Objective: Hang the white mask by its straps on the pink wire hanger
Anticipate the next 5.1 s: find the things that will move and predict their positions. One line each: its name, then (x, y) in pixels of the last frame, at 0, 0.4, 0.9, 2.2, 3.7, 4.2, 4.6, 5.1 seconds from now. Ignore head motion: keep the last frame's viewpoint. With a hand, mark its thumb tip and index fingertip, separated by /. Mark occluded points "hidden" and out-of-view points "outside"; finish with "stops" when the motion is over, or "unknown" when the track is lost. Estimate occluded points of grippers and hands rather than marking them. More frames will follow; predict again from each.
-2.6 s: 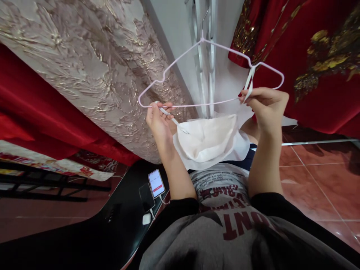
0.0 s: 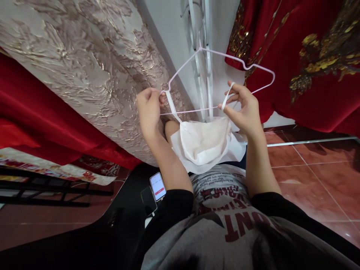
white mask with straps: (205, 142) (206, 140) (220, 137) (202, 140) (206, 139) (216, 135) (205, 143) (197, 141)
left hand: (158, 92)/(161, 96) (165, 102)/(168, 107) (162, 101)/(163, 106) (138, 106)/(132, 97) (153, 103)/(162, 100) (154, 104)/(162, 100) (157, 106)/(163, 101) (138, 120)/(135, 113)
right hand: (218, 106)/(225, 84) (215, 107)/(222, 85) (255, 71)/(260, 71) (207, 111)/(203, 112) (229, 93)/(229, 90) (279, 65)/(282, 56) (219, 91)/(218, 96) (212, 108)/(212, 108)

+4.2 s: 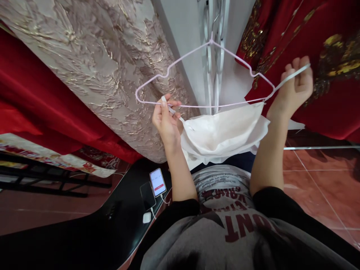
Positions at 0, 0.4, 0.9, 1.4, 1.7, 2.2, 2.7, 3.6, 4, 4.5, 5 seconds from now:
white mask with straps: (223, 134) (212, 142) (204, 140) (207, 139) (209, 141) (213, 140) (220, 137) (207, 138) (210, 140) (215, 140) (213, 138)
left hand: (163, 98)/(170, 94) (165, 100)/(171, 96) (145, 113)/(142, 106) (166, 87)/(171, 85) (168, 78)/(167, 79) (173, 93)/(182, 105) (168, 92)/(178, 107) (184, 108)/(185, 113) (136, 87)/(145, 81) (169, 94)/(177, 104) (167, 95)/(174, 105)
right hand: (296, 66)/(299, 57) (232, 89)/(230, 95) (222, 106)/(221, 107) (221, 107)/(222, 104) (222, 108)/(221, 105) (231, 102)/(230, 96) (267, 73)/(268, 74) (215, 114)/(212, 111) (217, 114)/(214, 111) (249, 90)/(250, 79) (249, 75)/(251, 68)

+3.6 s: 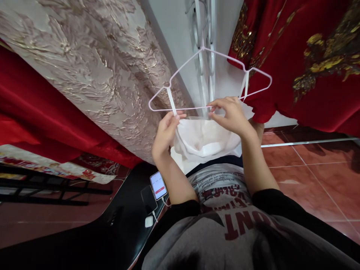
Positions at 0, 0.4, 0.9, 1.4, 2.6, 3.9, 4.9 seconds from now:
white mask with straps: (204, 139) (206, 140) (211, 140) (209, 138) (204, 139) (208, 140) (211, 136)
left hand: (179, 111)/(180, 116) (131, 93)/(140, 87) (164, 99)/(172, 107) (162, 99)/(170, 108) (148, 114)/(142, 109) (164, 100)/(169, 106) (172, 98)/(173, 103)
right hand: (210, 114)/(207, 112) (211, 114)/(208, 112) (240, 90)/(240, 79) (239, 76)/(241, 69) (225, 105)/(226, 95) (238, 99)/(244, 87) (242, 80)/(239, 76)

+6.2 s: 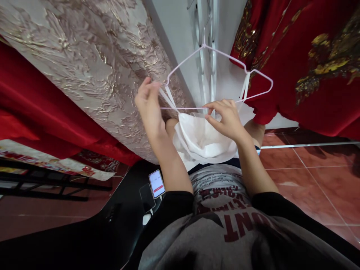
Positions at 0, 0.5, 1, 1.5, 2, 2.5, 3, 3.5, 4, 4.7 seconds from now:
pink wire hanger: (206, 79) (203, 78) (202, 78) (203, 77) (206, 76) (216, 75) (216, 77) (219, 77) (218, 76) (203, 78)
white mask with straps: (205, 139) (200, 141) (210, 140) (214, 136) (208, 145) (202, 142) (202, 142) (208, 143) (205, 140) (215, 133)
left hand: (156, 82)/(159, 84) (146, 100)/(154, 100) (168, 97)/(176, 108) (166, 98)/(174, 107) (171, 107)/(173, 106) (144, 113)/(136, 108) (160, 105)/(147, 93) (168, 87)/(172, 92) (170, 103)/(175, 110) (152, 97)/(163, 107)
right hand: (207, 115)/(203, 111) (205, 117)/(200, 111) (239, 91)/(238, 93) (272, 60)/(272, 56) (221, 103)/(220, 101) (239, 94)/(232, 86) (237, 97)/(230, 91) (237, 97)/(230, 94) (225, 102)/(224, 93) (237, 74)/(246, 74)

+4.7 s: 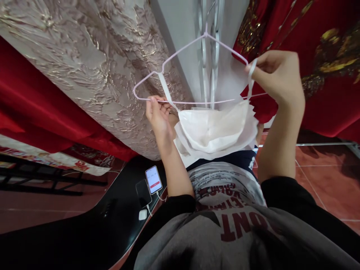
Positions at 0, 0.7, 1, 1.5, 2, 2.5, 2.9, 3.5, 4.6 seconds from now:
pink wire hanger: (205, 71) (215, 71) (212, 70) (204, 70) (203, 70) (204, 70) (206, 70) (212, 70) (208, 70)
white mask with straps: (215, 130) (207, 135) (208, 138) (204, 136) (206, 135) (210, 132) (221, 138) (202, 137) (208, 136)
left hand: (150, 90)/(162, 101) (168, 97)/(176, 105) (135, 84)/(165, 90) (159, 93)/(168, 98) (158, 90)/(167, 98) (156, 92)/(165, 101) (161, 94)/(170, 101) (148, 105)/(144, 99) (165, 95)/(170, 101)
right hand: (242, 68)/(251, 70) (206, 111)/(204, 108) (210, 108)/(206, 106) (216, 104)/(211, 96) (243, 89)/(238, 88) (258, 68)/(261, 56) (273, 92)/(275, 84) (227, 104)/(226, 88) (242, 103)/(249, 90)

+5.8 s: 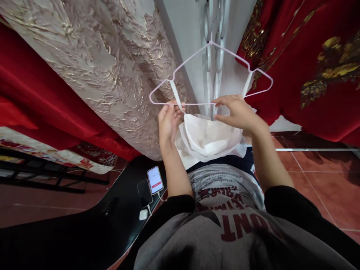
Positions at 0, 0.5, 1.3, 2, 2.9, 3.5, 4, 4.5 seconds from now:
white mask with straps: (210, 137) (217, 142) (202, 137) (200, 137) (203, 136) (210, 135) (205, 134) (214, 127)
left hand: (175, 101)/(177, 105) (184, 107)/(182, 100) (149, 97)/(129, 82) (164, 114)/(143, 86) (160, 114)/(148, 96) (157, 112)/(149, 95) (156, 107)/(150, 95) (157, 107)/(152, 96)
right hand: (215, 115)/(213, 106) (220, 110)/(218, 106) (221, 111)/(219, 107) (221, 112)/(217, 107) (245, 88)/(245, 90) (268, 70)/(281, 52) (241, 84)/(248, 85) (279, 59)/(288, 46)

